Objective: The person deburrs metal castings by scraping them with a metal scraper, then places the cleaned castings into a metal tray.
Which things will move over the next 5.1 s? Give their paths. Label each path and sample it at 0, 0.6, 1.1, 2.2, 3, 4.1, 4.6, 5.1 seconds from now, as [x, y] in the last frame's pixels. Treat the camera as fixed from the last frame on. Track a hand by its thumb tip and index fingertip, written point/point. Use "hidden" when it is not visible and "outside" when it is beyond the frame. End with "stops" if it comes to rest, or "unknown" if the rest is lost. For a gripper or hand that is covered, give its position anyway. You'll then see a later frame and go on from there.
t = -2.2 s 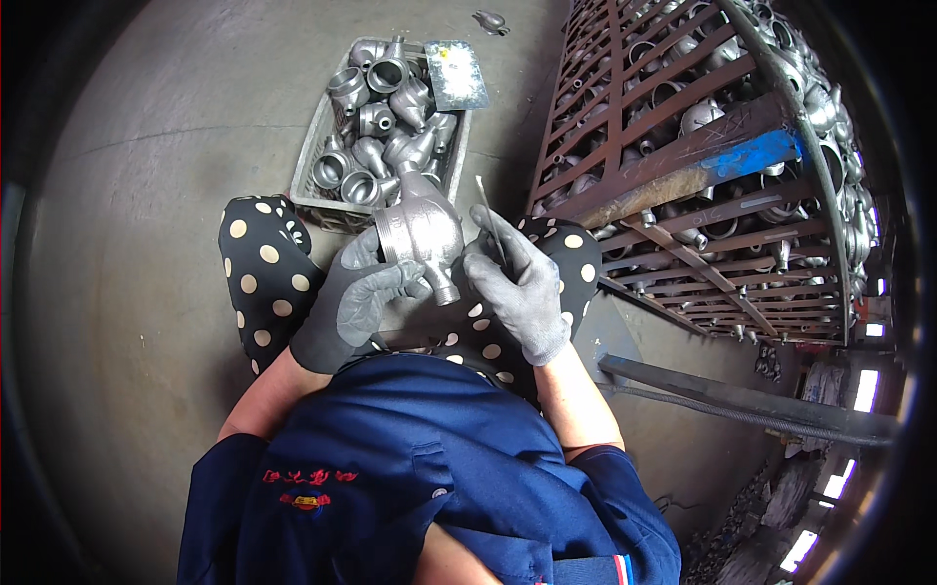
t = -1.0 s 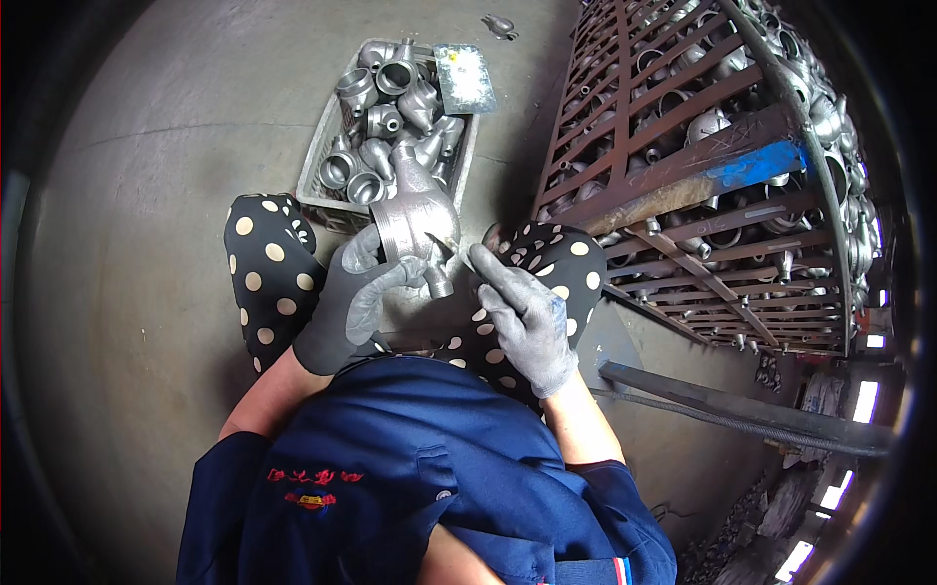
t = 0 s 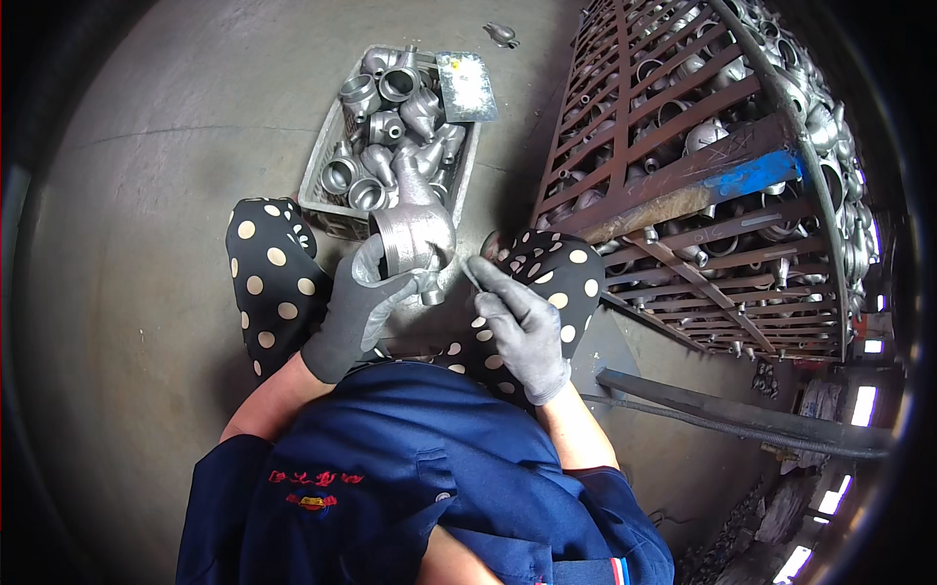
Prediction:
silver bulb-shaped metal casting: [416, 237] [425, 249] [438, 266] [411, 260] [414, 259] [410, 260] [412, 260] [372, 214]
thin flat metal scraper: [471, 276] [514, 231] [492, 180] [452, 269] [464, 271] [459, 273] [454, 289] [488, 202]
left hand: [418, 270]/[418, 238] [414, 268]/[422, 259] [407, 260]/[423, 244] [376, 233]/[398, 222] [378, 234]/[399, 232] [373, 234]/[397, 229] [373, 227]/[399, 219] [338, 224]/[356, 204]
right hand: [478, 303]/[475, 265] [508, 264]/[497, 246] [492, 202]/[470, 196] [473, 304]/[467, 258] [490, 307]/[477, 266] [492, 305]/[473, 265] [488, 320]/[470, 277] [502, 229]/[494, 207]

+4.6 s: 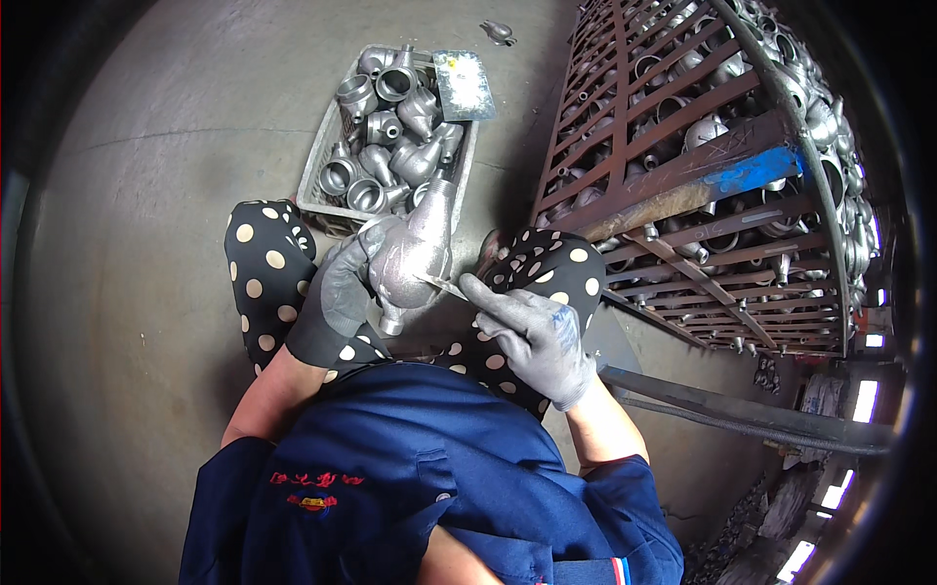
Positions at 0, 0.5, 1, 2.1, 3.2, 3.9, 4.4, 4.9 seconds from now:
silver bulb-shaped metal casting: [410, 262] [369, 217] [347, 203] [348, 178] [361, 179] [402, 229] stops
thin flat metal scraper: [452, 290] [486, 202] [481, 116] [480, 89] [451, 100] [445, 224] [457, 216] [450, 232]
left hand: [371, 229]/[396, 221] [336, 227]/[354, 207] [316, 197]/[335, 186] [329, 190]/[339, 189] [338, 186]/[349, 163] [353, 211]/[387, 193] [354, 216]/[386, 203] [352, 210]/[384, 202]
right hand: [486, 320]/[468, 278] [500, 229]/[492, 207] [487, 123]/[488, 114] [485, 95]/[482, 87] [474, 106]/[456, 110] [493, 249]/[470, 213] [495, 238]/[472, 203] [501, 247]/[468, 218]

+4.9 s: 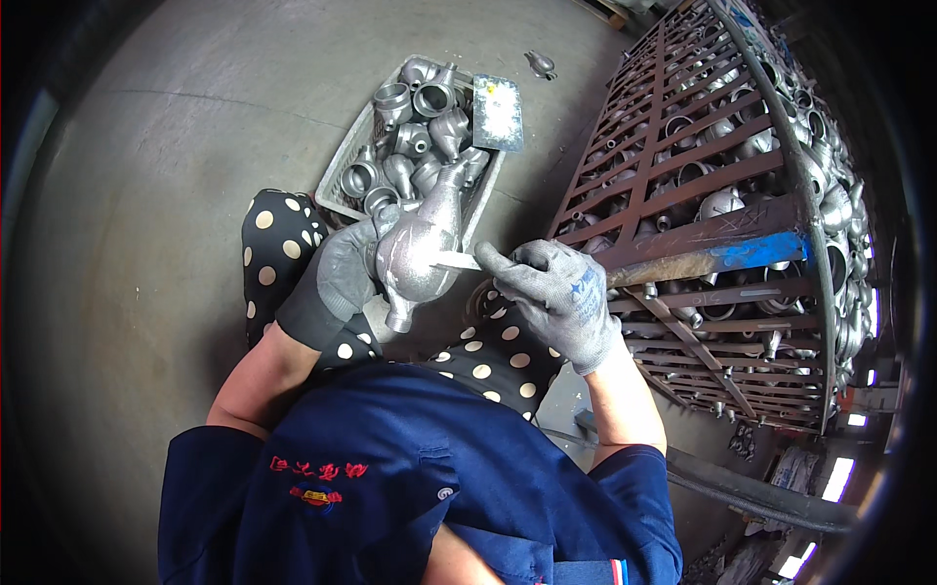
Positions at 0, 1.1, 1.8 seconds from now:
thin flat metal scraper: [464, 262] [464, 274] [479, 246]
right hand: [509, 285]/[484, 252] [509, 294]/[484, 262] [520, 280]/[504, 242]

